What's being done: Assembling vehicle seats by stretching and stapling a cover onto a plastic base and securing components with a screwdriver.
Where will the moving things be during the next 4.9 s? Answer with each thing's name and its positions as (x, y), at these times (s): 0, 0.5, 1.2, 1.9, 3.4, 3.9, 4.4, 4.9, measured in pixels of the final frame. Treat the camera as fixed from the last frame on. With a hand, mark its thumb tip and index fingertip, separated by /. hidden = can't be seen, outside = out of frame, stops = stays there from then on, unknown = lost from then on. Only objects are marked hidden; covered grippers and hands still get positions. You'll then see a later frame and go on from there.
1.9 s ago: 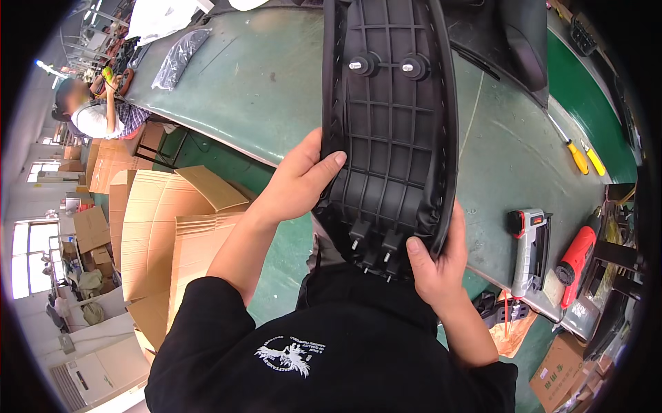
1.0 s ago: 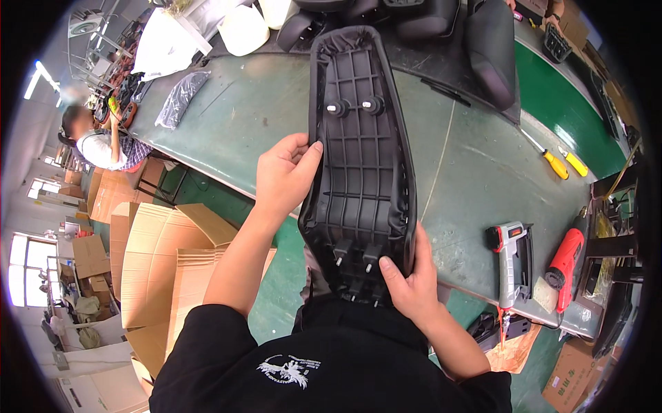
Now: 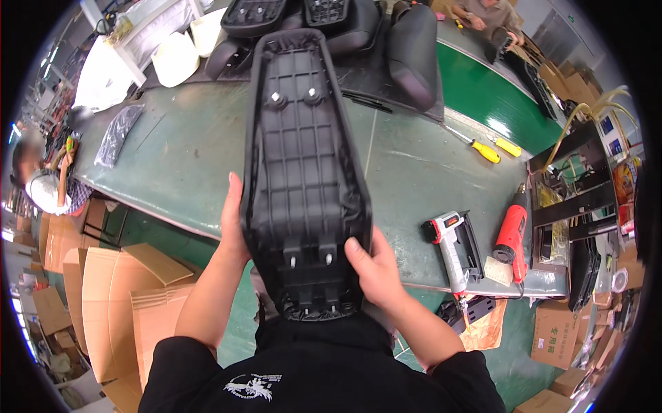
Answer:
black vehicle seat with ribbed base: (304, 176) (269, 195) (155, 143) stops
black vehicle seat with ribbed base: (414, 57) (414, 57) (414, 57) (414, 57) (467, 138) (355, 185) (365, 196) (364, 211)
left hand: (227, 177)/(274, 171) (257, 289)/(249, 257) (117, 185)/(114, 180) (261, 165)/(259, 151) (335, 163)/(338, 157) (304, 199)/(313, 153) (273, 169)/(322, 165) (295, 181)/(315, 175)
right hand: (344, 242)/(345, 217) (301, 211)/(306, 184) outside (402, 324)/(384, 322) (502, 208)/(508, 179) (382, 309)/(392, 259) (429, 241)/(402, 211) (440, 243)/(405, 221)

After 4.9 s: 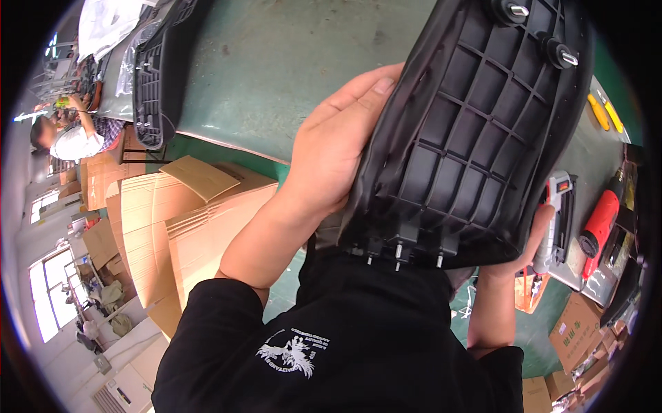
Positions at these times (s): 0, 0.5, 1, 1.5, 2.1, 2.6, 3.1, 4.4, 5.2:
black vehicle seat with ribbed base: (471, 139) (426, 142) (374, 125) (443, 159) (502, 145) (496, 86) (399, 185) (245, 243) (484, 132)
left hand: (373, 77)/(405, 71) (242, 135)/(314, 100) (208, 119)/(271, 69) (239, 118)/(375, 87) (433, 345)/(415, 136) (242, 278)/(320, 104) (187, 288)/(306, 117) (85, 154)/(162, 69) (427, 155)/(432, 66)
right hand: (549, 215)/(521, 172) (520, 208)/(478, 136) (472, 256)/(471, 122) (540, 200)/(519, 163) (545, 203)/(520, 159) (492, 288)/(494, 172) (441, 293)/(432, 183) (551, 224)/(530, 152) (527, 239)/(557, 215)

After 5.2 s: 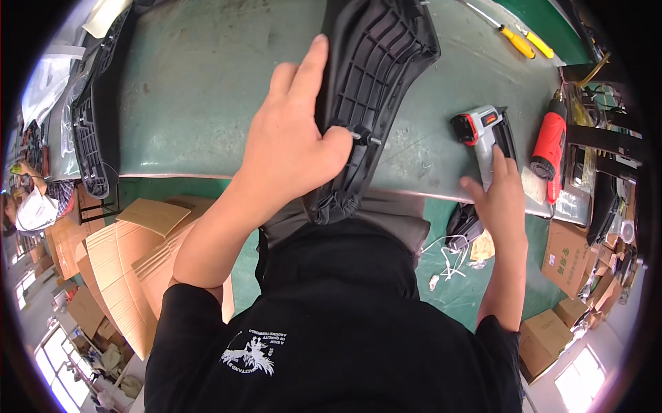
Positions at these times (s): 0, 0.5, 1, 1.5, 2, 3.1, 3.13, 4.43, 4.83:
black vehicle seat with ribbed base: (367, 88) (369, 94) (339, 89) (326, 72) (331, 74) (356, 72) (355, 71) (339, 74) (339, 64)
gray and red pneumatic staple gun: (488, 139) (477, 179) (465, 160) (461, 138) (461, 138) (461, 138) (461, 138) (396, 194) (383, 203)
left hand: (326, 129)/(313, 48) (365, 132)/(343, 31) (309, 134)/(295, 66) (324, 182)/(326, 174) (328, 177)/(331, 172) (290, 167)/(262, 119) (289, 155)/(256, 105) (322, 127)/(335, 44) (316, 124)/(335, 45)
right hand: (471, 182)/(496, 150) (469, 201)/(463, 184) (472, 186)/(479, 147) (441, 168)/(441, 145) (383, 196)/(383, 174) (382, 202)/(358, 180) (389, 198)/(367, 175) (387, 229)/(383, 206) (373, 231)/(374, 206)

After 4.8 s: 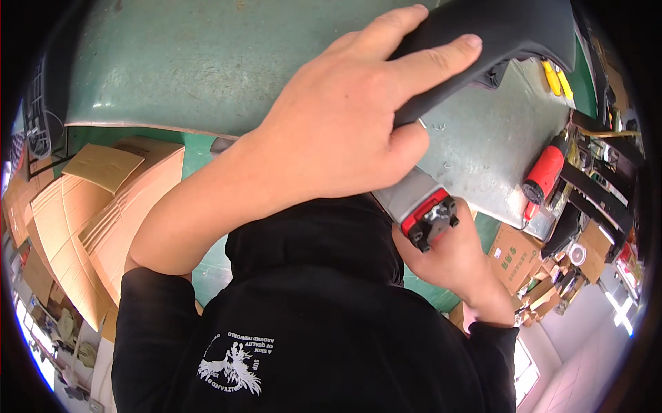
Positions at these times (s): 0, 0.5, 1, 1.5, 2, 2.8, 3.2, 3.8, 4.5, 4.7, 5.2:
black vehicle seat with ribbed base: (471, 57) (473, 83) (474, 75) (454, 66) (435, 39) (444, 70) (439, 86) (431, 66) (358, 29) (357, 31) (328, 37)
gray and red pneumatic staple gun: (416, 206) (451, 200) (422, 186) (465, 194) (510, 152) (507, 147) (504, 189) (477, 164) (502, 176) stops
left hand: (397, 108)/(473, 31) (397, 101)/(495, 56) (407, 109)/(466, 29) (372, 83)/(451, 19) (320, 76)/outside (392, 39)/outside (402, 47)/outside (382, 43)/outside (371, 81)/(383, 51) (384, 93)/(385, 75) (386, 97)/(382, 91)
right hand: (394, 232)/(401, 204) (434, 229)/(430, 212) (408, 216)/(407, 203) (456, 220)/(460, 196) (491, 166)/(515, 152) (489, 161)/(515, 148) (491, 195)/(490, 193) (458, 195)/(462, 185) (499, 136)/(512, 104) (453, 92)/(451, 69) (435, 110)/(435, 96)

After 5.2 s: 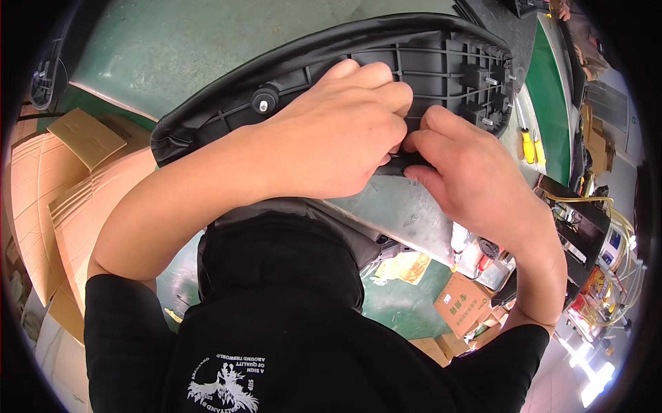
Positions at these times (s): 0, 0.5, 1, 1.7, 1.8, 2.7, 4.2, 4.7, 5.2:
black vehicle seat with ribbed base: (346, 88) (346, 85) (384, 85) (408, 96) (394, 87) (377, 89) (347, 61) (367, 42) (352, 25)
gray and red pneumatic staple gun: (460, 237) (460, 237) (460, 237) (460, 237) (460, 237) (460, 237) (433, 165) (479, 199) (475, 163)
left hand: (380, 155)/(378, 148) (385, 150)/(383, 141) (387, 140)/(390, 129) (390, 154)/(392, 146) (381, 159)/(392, 148) (363, 139)/(372, 129) (360, 101)/(367, 100) (369, 87)/(369, 82) (367, 74)/(364, 67)
right hand: (419, 173)/(422, 163) (417, 144)/(418, 142) (415, 145)/(413, 134) (417, 160)/(416, 157) (413, 158)/(413, 156) (419, 154)/(422, 140) (412, 182)/(403, 179) (452, 193)/(441, 200) (449, 183)/(436, 179)

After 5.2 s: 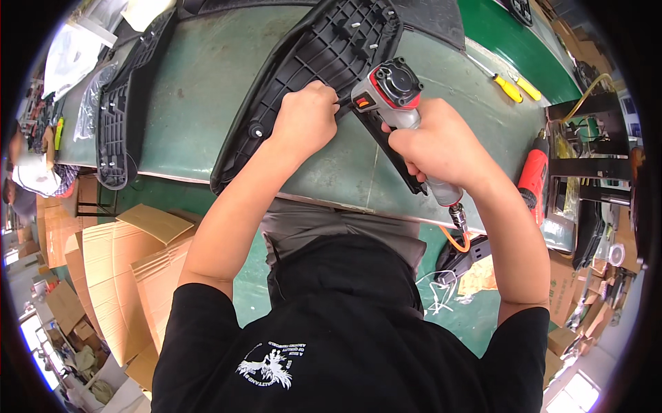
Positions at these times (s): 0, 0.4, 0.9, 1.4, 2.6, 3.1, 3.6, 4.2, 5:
black vehicle seat with ribbed base: (305, 83) (306, 84) (306, 90) (300, 97) (309, 85) (339, 119) (394, 114) (373, 161) (349, 149)
gray and red pneumatic staple gun: (398, 114) (374, 113) (364, 115) (365, 113) (477, 155) (485, 165) stops
left hand: (332, 108)/(329, 104) (326, 112)/(329, 106) (324, 112)/(327, 108) (283, 99)/(286, 46) (272, 89)/(273, 74) (305, 164)/(322, 142) (351, 203)/(319, 127) (259, 151)/(286, 80) (340, 143)/(342, 67)
right hand: (397, 138)/(395, 144) (382, 136)/(380, 132) (374, 136)/(379, 135) (363, 128)/(373, 136) (457, 178)/(470, 154) (380, 223)/(408, 154) (477, 158)/(452, 115) (447, 156)/(407, 127) (453, 165)/(457, 151)

